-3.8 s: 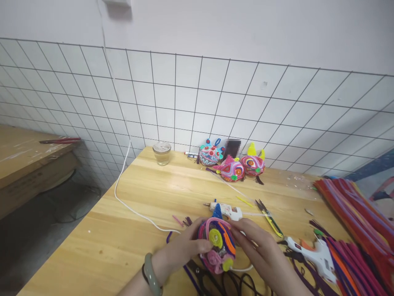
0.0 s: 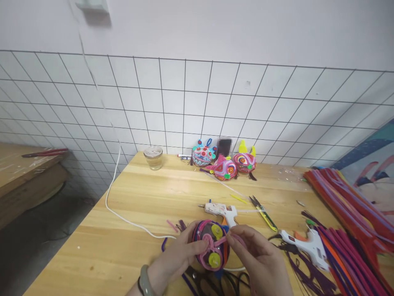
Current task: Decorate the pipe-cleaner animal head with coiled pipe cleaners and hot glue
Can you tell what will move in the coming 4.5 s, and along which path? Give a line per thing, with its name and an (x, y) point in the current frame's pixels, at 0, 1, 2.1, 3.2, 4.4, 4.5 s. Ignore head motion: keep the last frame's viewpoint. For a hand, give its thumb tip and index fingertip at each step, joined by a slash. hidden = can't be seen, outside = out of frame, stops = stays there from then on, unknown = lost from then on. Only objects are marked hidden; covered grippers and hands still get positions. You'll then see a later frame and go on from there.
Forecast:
long pink pipe cleaner: (225, 238) (218, 240) (219, 239) (216, 240) stops
left hand: (211, 244)/(212, 225) (206, 234)/(211, 227) (208, 234)/(211, 229) (212, 243)/(209, 231) (213, 248)/(211, 231) (213, 248)/(211, 232)
right hand: (229, 238)/(229, 235) (225, 238)/(223, 236) (223, 234)/(222, 226) (221, 233)/(220, 230) stops

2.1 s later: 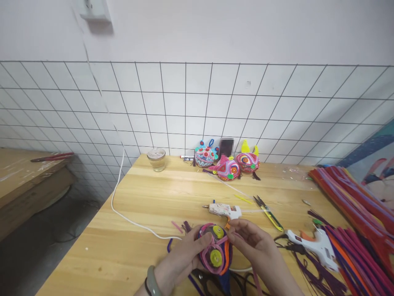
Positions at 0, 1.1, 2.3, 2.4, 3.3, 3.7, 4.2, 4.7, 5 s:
multicolored pipe-cleaner animal head with blue ears: (214, 249) (212, 249) (213, 251) (214, 251) (210, 248) (213, 255) (215, 260) (216, 262) (217, 266)
long pink pipe cleaner: (224, 239) (221, 240) (221, 242) (222, 242) (224, 237) (222, 251) (221, 256) (227, 266) (228, 270)
left hand: (213, 234)/(216, 229) (217, 243)/(214, 231) (219, 248)/(216, 231) (219, 248)/(216, 232) (212, 246)/(211, 231) (213, 264)/(215, 231) (214, 267)/(219, 236) (214, 285)/(220, 242) (214, 293)/(223, 248)
right hand: (229, 234)/(227, 226) (226, 233)/(226, 230) (227, 234)/(225, 229) (226, 234)/(224, 230) (226, 235)/(225, 233) (225, 242)/(228, 252) (223, 244)/(228, 252) (229, 256)/(232, 259) (230, 259)/(235, 262)

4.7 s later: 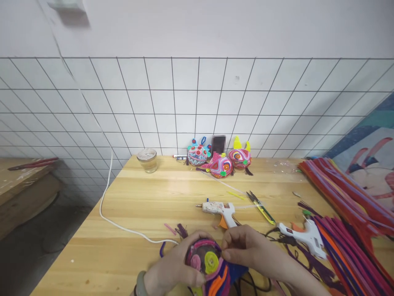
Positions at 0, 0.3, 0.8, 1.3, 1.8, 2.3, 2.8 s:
multicolored pipe-cleaner animal head with blue ears: (207, 266) (208, 270) (209, 277) (207, 281) (205, 268) (203, 250) (190, 231)
long pink pipe cleaner: (219, 268) (220, 273) (222, 283) (223, 289) (240, 269) (232, 263) (226, 259)
left hand: (205, 291)/(212, 243) outside/(215, 249) outside/(217, 259) outside/(217, 264) (196, 269)/(211, 244) (202, 262)/(202, 228) (188, 233)/(191, 213)
right hand: (220, 258)/(224, 260) (221, 262)/(227, 263) (225, 277)/(227, 272) (224, 280)/(228, 279) (242, 250)/(252, 260) unknown

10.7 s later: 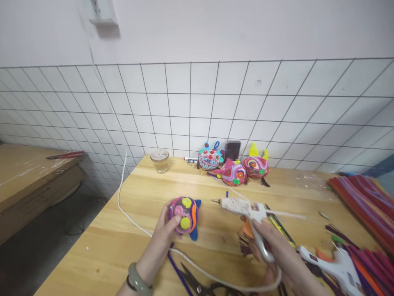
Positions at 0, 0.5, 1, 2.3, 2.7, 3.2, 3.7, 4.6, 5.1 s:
multicolored pipe-cleaner animal head with blue ears: (183, 215) (179, 211) (195, 230) (203, 246) (202, 245) (202, 246) (201, 249) (200, 251) (200, 254)
long pink pipe cleaner: hidden outside (230, 288) (215, 249) (213, 249) (212, 251) (210, 253) (211, 256) (210, 261)
worn white glue gun with white cord: (247, 211) (235, 200) stops
left hand: (181, 211)/(179, 201) (171, 205)/(175, 195) (194, 228)/(194, 211) (207, 245)/(206, 226) (206, 244)/(205, 225) (206, 247)/(205, 227) (204, 247)/(204, 228) (200, 252)/(204, 227) (199, 258)/(204, 230)
right hand: (249, 218)/(248, 238) (233, 240)/(235, 243) (234, 280)/outside (219, 249)/(215, 256) (218, 251)/(215, 256) (218, 251)/(215, 258) (216, 255)/(211, 261) (220, 254)/(218, 265) (218, 257)/(218, 267)

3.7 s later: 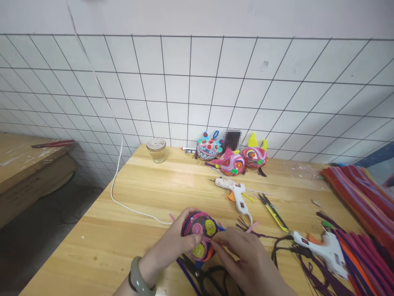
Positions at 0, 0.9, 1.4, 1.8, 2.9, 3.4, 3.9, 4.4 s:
multicolored pipe-cleaner animal head with blue ears: (201, 237) (200, 239) (200, 242) (200, 245) (202, 249) stops
long pink pipe cleaner: (209, 240) (210, 244) (210, 248) (210, 252) (213, 250) stops
left hand: (205, 236)/(203, 216) (200, 240)/(203, 216) (199, 246)/(204, 218) (200, 248)/(205, 221) (207, 247)/(208, 224) (206, 247)/(207, 226) (202, 239)/(209, 225) (201, 253)/(209, 226)
right hand: (216, 243)/(211, 248) (220, 242)/(218, 252) (217, 244)/(218, 254) (215, 247)/(219, 253) (214, 245)/(220, 251) (214, 248)/(218, 251) (215, 245)/(221, 250) (215, 247)/(222, 252)

